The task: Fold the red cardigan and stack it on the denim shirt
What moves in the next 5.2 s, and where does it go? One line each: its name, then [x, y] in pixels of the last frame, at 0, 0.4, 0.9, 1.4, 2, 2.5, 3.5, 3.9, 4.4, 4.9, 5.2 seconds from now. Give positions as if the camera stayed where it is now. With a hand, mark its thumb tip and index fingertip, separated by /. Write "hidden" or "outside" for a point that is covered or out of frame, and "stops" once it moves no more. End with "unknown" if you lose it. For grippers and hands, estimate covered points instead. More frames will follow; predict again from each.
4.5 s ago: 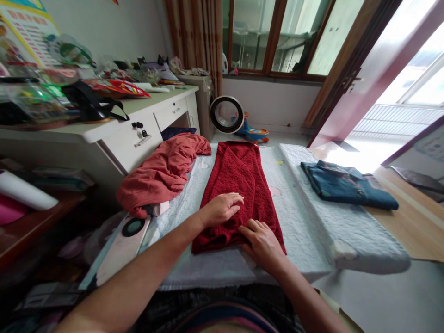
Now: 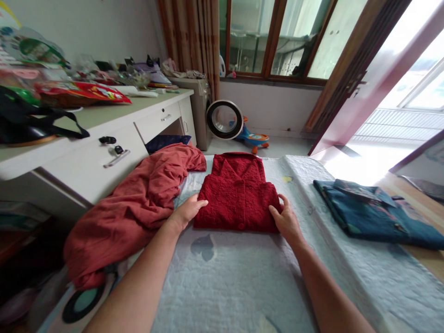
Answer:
left hand: [211, 202]/[214, 195] [205, 201]/[202, 189] [217, 200]/[216, 187] [242, 201]/[239, 186] [240, 202]/[239, 187] [246, 205]/[244, 188] [232, 198]/[235, 178] [232, 196]/[237, 180] [242, 196]/[240, 191] [237, 195]/[238, 196] [240, 195]/[243, 194]
right hand: [271, 205]/[277, 194] [269, 204]/[275, 194] [270, 202]/[276, 194] [246, 196]/[243, 185] [244, 199]/[242, 187] [248, 198]/[245, 185] [241, 197]/[237, 188] [239, 200]/[237, 187] [246, 197]/[242, 187] [247, 201]/[242, 187] [247, 200]/[242, 186]

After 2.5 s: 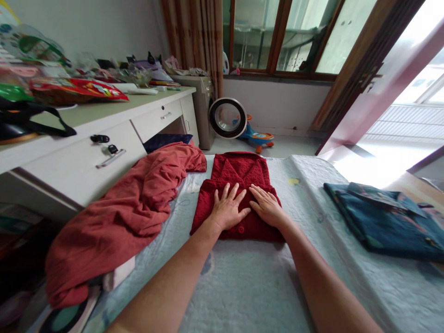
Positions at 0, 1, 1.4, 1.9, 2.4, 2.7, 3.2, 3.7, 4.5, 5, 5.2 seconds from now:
left hand: [248, 210]/[246, 191] [233, 202]/[236, 180] [233, 199]/[238, 182] [244, 200]/[241, 195] [238, 199]/[239, 200] [241, 199]/[244, 198] [234, 198]/[241, 191] [229, 197]/[223, 182] [242, 204]/[243, 189] stops
right hand: [251, 202]/[248, 187] [243, 202]/[239, 190] [240, 204]/[239, 190] [248, 201]/[244, 190] [249, 205]/[244, 190] [250, 205]/[244, 189] [247, 205]/[242, 188] [238, 203]/[241, 189] [248, 203]/[246, 185] stops

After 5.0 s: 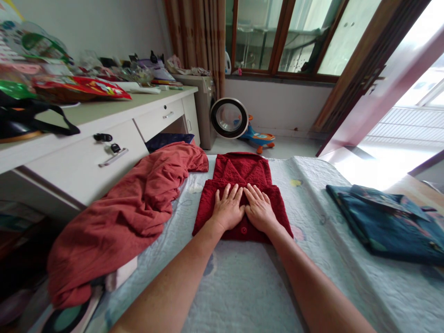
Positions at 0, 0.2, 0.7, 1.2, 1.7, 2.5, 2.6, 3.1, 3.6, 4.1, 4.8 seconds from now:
left hand: [244, 206]/[244, 189] [244, 206]/[244, 189] [247, 206]/[245, 190] [246, 206]/[245, 189] [246, 206]/[244, 189] [239, 201]/[242, 188] [240, 201]/[241, 188] [233, 205]/[231, 190] [214, 198]/[215, 188] [232, 211]/[228, 195] [226, 205]/[224, 193]
right hand: [249, 206]/[243, 189] [248, 205]/[246, 188] [250, 204]/[249, 191] [256, 208]/[259, 195] [257, 210]/[254, 191] unknown

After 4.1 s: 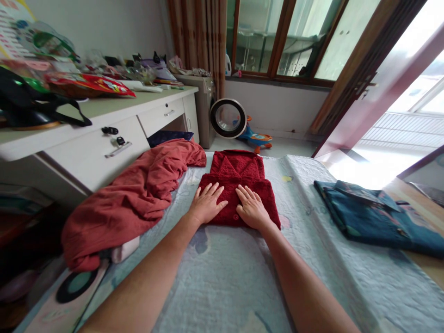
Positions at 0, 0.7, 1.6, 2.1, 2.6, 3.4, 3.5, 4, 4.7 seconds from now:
left hand: [226, 201]/[223, 187] [221, 196]/[220, 185] [232, 203]/[233, 190] [234, 208]/[235, 191] [235, 208]/[234, 188] [236, 208]/[239, 192] stops
right hand: [239, 206]/[236, 188] [239, 206]/[235, 189] [240, 205]/[236, 189] [241, 202]/[238, 187] [242, 200]/[241, 189] [244, 202]/[236, 188] [244, 202]/[237, 187] [243, 192]/[238, 180] [242, 194]/[232, 183]

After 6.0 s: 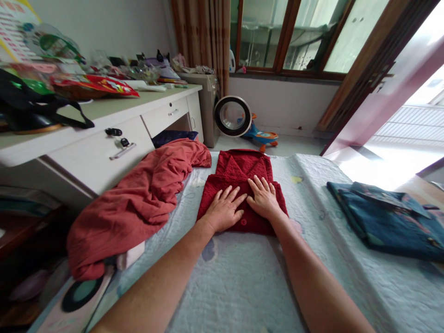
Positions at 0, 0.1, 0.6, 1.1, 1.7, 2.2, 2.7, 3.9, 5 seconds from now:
left hand: [243, 212]/[246, 195] [243, 212]/[247, 196] [243, 212]/[247, 196] [243, 212]/[247, 196] [243, 212]/[247, 196] [243, 212]/[246, 195] [240, 205]/[238, 187] [207, 184]/[209, 179] [194, 212]/[217, 197]
right hand: [249, 196]/[248, 180] [251, 194]/[249, 180] [255, 193]/[252, 192] [255, 192]/[259, 186] [255, 190]/[257, 177] [249, 198]/[242, 184] [248, 201]/[241, 184] [248, 201]/[241, 183] [279, 239]/[261, 210]

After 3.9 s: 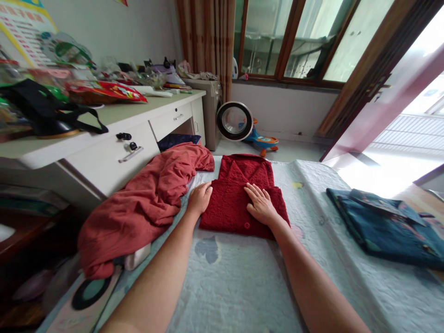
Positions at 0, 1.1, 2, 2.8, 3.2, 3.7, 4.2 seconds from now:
red knitted cardigan: [245, 198] [245, 199] [245, 189] [249, 190] [251, 186] [253, 172] [250, 170]
left hand: [211, 188]/[213, 183] [198, 215]/[221, 201] [213, 210]/[212, 184] [221, 194]/[225, 190] [221, 193]/[225, 184] [226, 160]/[226, 163] [232, 161]/[227, 162]
right hand: [250, 205]/[244, 188] [280, 244]/[263, 214] [288, 214]/[276, 206] [284, 222]/[286, 195] [286, 202]/[281, 197] [285, 169]/[280, 169] [271, 166]/[272, 170]

